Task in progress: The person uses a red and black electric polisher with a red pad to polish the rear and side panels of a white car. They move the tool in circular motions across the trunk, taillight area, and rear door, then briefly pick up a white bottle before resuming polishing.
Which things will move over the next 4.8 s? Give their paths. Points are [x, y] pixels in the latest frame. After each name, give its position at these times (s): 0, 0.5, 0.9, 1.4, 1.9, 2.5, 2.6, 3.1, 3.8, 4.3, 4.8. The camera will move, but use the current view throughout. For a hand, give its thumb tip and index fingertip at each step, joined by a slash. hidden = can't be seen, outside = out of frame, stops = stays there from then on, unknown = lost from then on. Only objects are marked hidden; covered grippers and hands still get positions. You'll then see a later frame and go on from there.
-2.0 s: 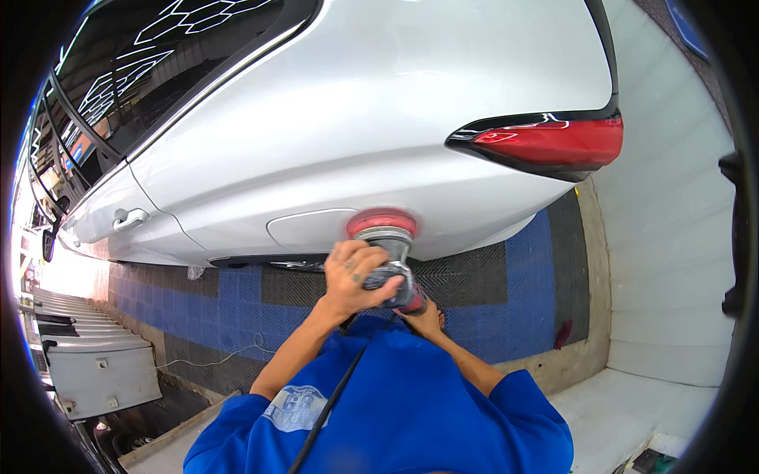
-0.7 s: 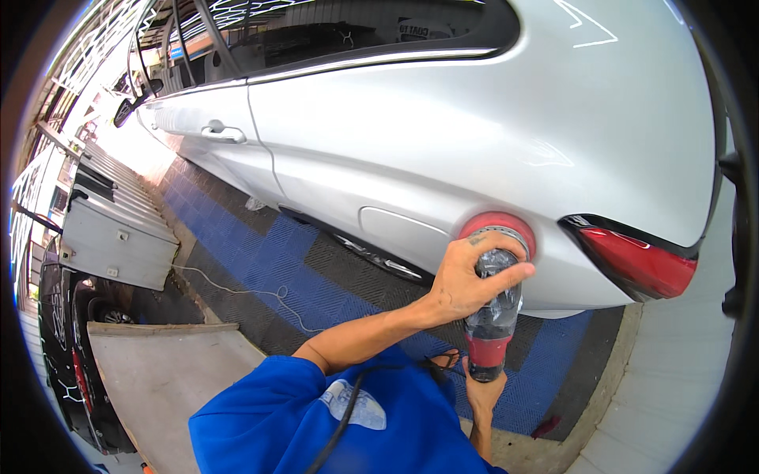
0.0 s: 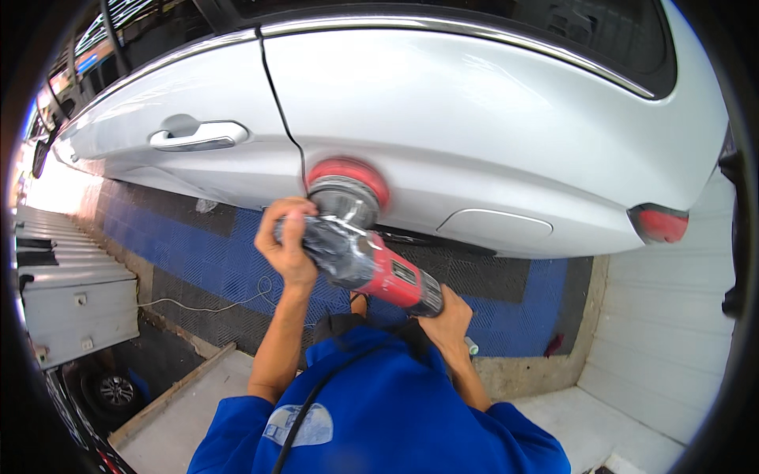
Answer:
red and black electric polisher: [362, 255] [343, 254] [349, 247] [431, 250] [285, 239] [289, 246] [290, 244] [358, 233] [247, 216] [262, 222] [263, 222]
left hand: [296, 211]/[308, 210] [273, 230]/[286, 223] [301, 225]/[307, 216] [433, 247]/[430, 234] [238, 222]/[244, 215] [245, 230]/[252, 220] [246, 230]/[253, 219] [363, 212]/[349, 199] [199, 184]/[205, 181] [210, 181]/[222, 183] [206, 198]/[217, 197]
right hand: [421, 305]/[434, 292] [414, 294]/[424, 280] [402, 293]/[419, 279] [418, 299]/[427, 286] [343, 279]/[353, 270] [350, 278]/[360, 269] [348, 277]/[359, 268] [331, 275]/[347, 266] [315, 269]/[327, 257] [323, 278]/[336, 268] [341, 262]/[344, 247]

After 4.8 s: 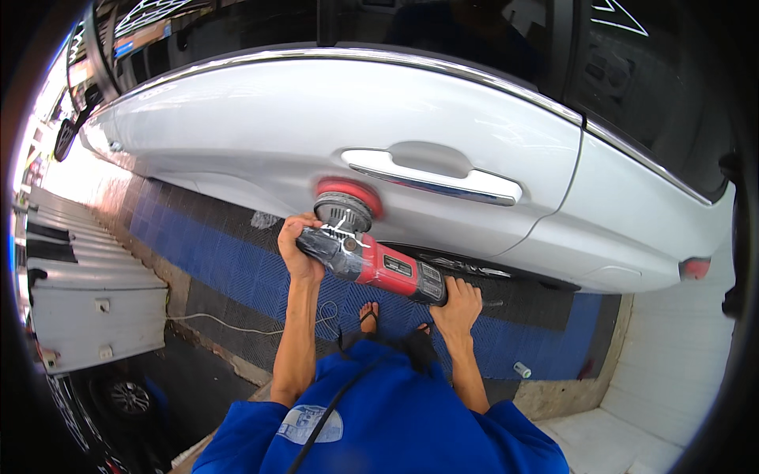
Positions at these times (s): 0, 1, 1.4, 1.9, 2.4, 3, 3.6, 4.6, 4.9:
red and black electric polisher: [362, 255] [540, 265] [474, 224] [238, 178] [284, 220] [490, 271] [467, 275] [428, 261] [479, 262]
left hand: [296, 222]/[308, 223] [608, 259]/[608, 238] [503, 98]/[493, 86] [181, 106]/[192, 100] [221, 151]/[233, 146] [554, 248]/[545, 214] [483, 183]/[468, 165] [382, 171]/[379, 158] [497, 145]/[472, 133]
right hand: [439, 299]/[444, 284] [477, 301]/[490, 296] [433, 316]/[451, 316] [300, 268]/[317, 255] [350, 303]/[366, 295] [440, 312]/[453, 312] [446, 328]/[468, 318] [433, 318]/[453, 301] [466, 325]/[484, 306]

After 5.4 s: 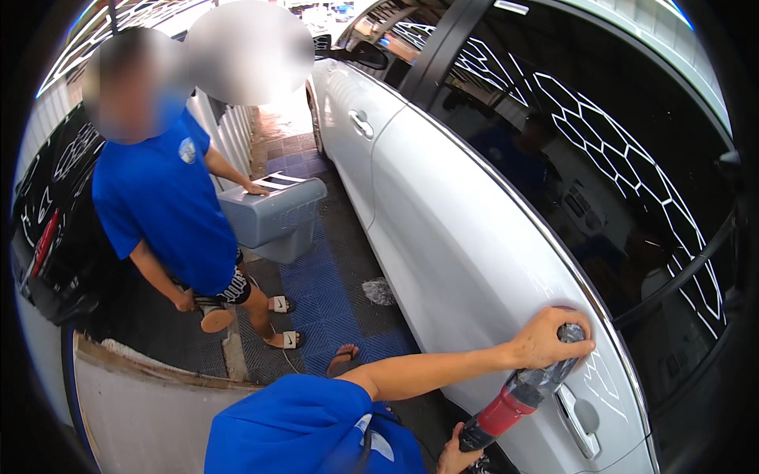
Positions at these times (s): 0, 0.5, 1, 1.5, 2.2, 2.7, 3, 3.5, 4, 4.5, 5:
red and black electric polisher: [524, 389] [475, 315] [380, 206] [379, 199] [508, 354] [526, 367] [514, 355] [518, 349] [490, 335] [439, 264] [383, 167]
left hand: [588, 346]/[582, 341] [503, 289]/[513, 254] [369, 162]/[373, 169] [363, 156]/[368, 164] [480, 282]/[496, 251] [285, 361]/[286, 353] [193, 352]/[222, 376] [90, 379]/[114, 403] [134, 197]/[158, 182] [469, 213]/[469, 208] [393, 121]/[395, 124]
right hand: [461, 422]/[478, 423] [410, 353]/[421, 358] [379, 271]/[398, 267] [384, 259]/[400, 256] [429, 382]/[438, 388] [442, 394]/[449, 402] [438, 396]/[453, 401] [445, 389]/[452, 396] [423, 381]/[440, 386] [390, 318]/[406, 325] [354, 230]/[381, 234]

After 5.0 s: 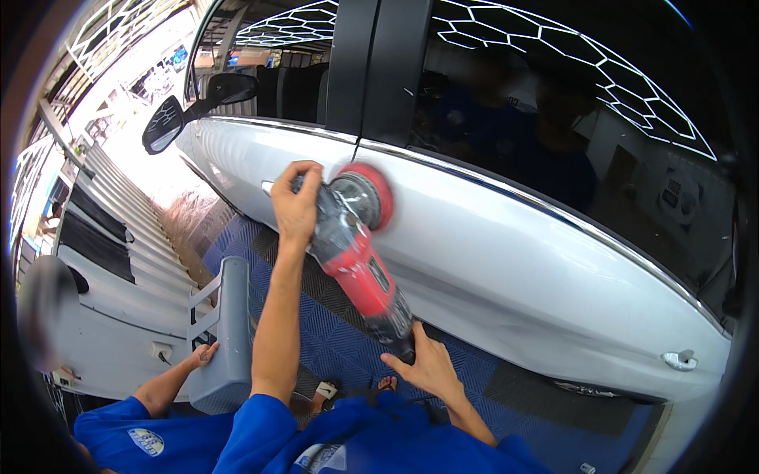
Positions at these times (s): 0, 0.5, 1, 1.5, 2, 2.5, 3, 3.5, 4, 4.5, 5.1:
red and black electric polisher: [353, 251] [375, 243] [539, 324] [479, 295] [344, 236] [469, 292] [645, 372] [644, 387] [523, 348] [543, 338] [662, 401]
left hand: [316, 168]/[320, 168] [357, 136]/[359, 136] [604, 239]/[598, 229] [524, 201]/[511, 194] [319, 134]/[323, 134] [506, 173]/[499, 177] [705, 315]/[699, 303] [705, 330]/[702, 323] [567, 245]/[561, 239] [626, 218]/[613, 215] unknown
right hand: [383, 356]/[408, 326] [385, 363]/[415, 333] [459, 410]/[469, 406] [421, 405]/[436, 396] [357, 362]/[387, 319] [413, 408]/[447, 385] [549, 442]/[553, 438] [556, 452]/[567, 440] [488, 434]/[514, 412] [456, 429]/[493, 410] [555, 472]/[558, 460]

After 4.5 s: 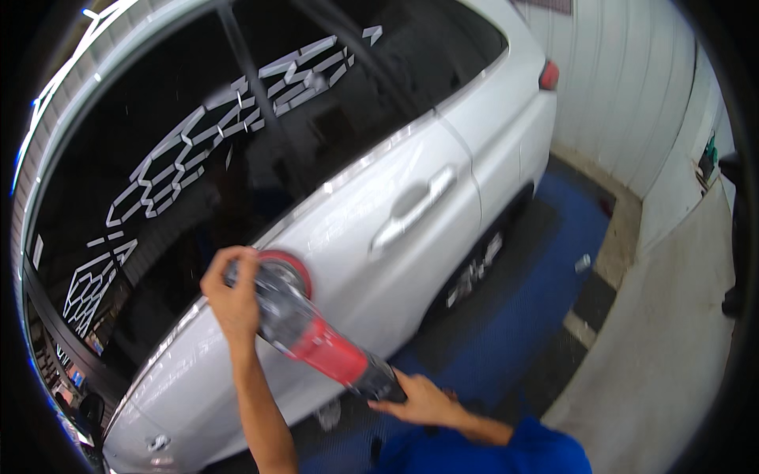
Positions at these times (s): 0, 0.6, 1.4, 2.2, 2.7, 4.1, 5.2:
red and black electric polisher: [306, 329] [426, 237] [178, 373] outside [173, 461] [161, 447] [495, 360]
left hand: [251, 252]/[251, 255] [425, 139]/[416, 134] [154, 380]/[155, 376] outside [128, 452]/[133, 456] [92, 394]/[98, 394] [462, 309]/[470, 318]
right hand: [371, 405]/[379, 374] [445, 341]/[445, 333] [301, 461]/[303, 450] outside/[211, 470] outside/[231, 469] outside [493, 409]/[490, 365]

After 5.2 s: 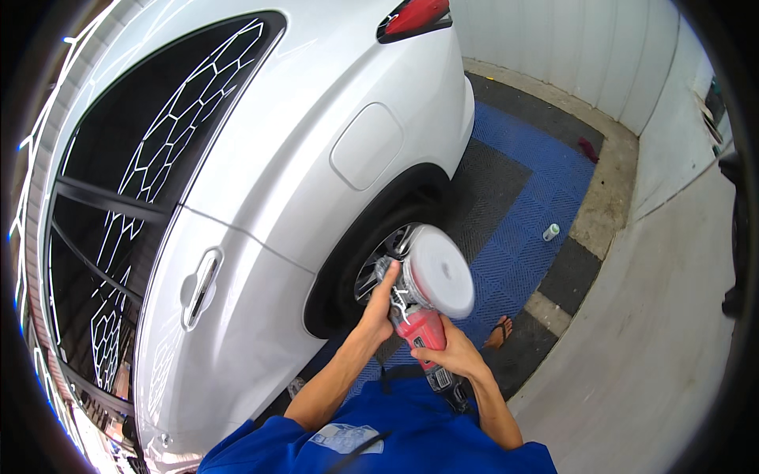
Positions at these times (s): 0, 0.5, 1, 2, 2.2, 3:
red and black electric polisher: [425, 310] [418, 333] [418, 288] [500, 375] [466, 427] outside
white bottle with green cap: [550, 232] [550, 232] [550, 232] [487, 165] [423, 132] [240, 466]
left hand: [392, 264]/[411, 269] [383, 297]/[402, 297] [436, 280]/[446, 290] [463, 364]/[464, 342] [451, 447]/[443, 420] outside
right hand: [410, 353]/[428, 312] [505, 277]/[511, 274] [543, 249]/[556, 240] [503, 158]/[481, 130] [451, 128]/[390, 107] [233, 465]/[249, 471]

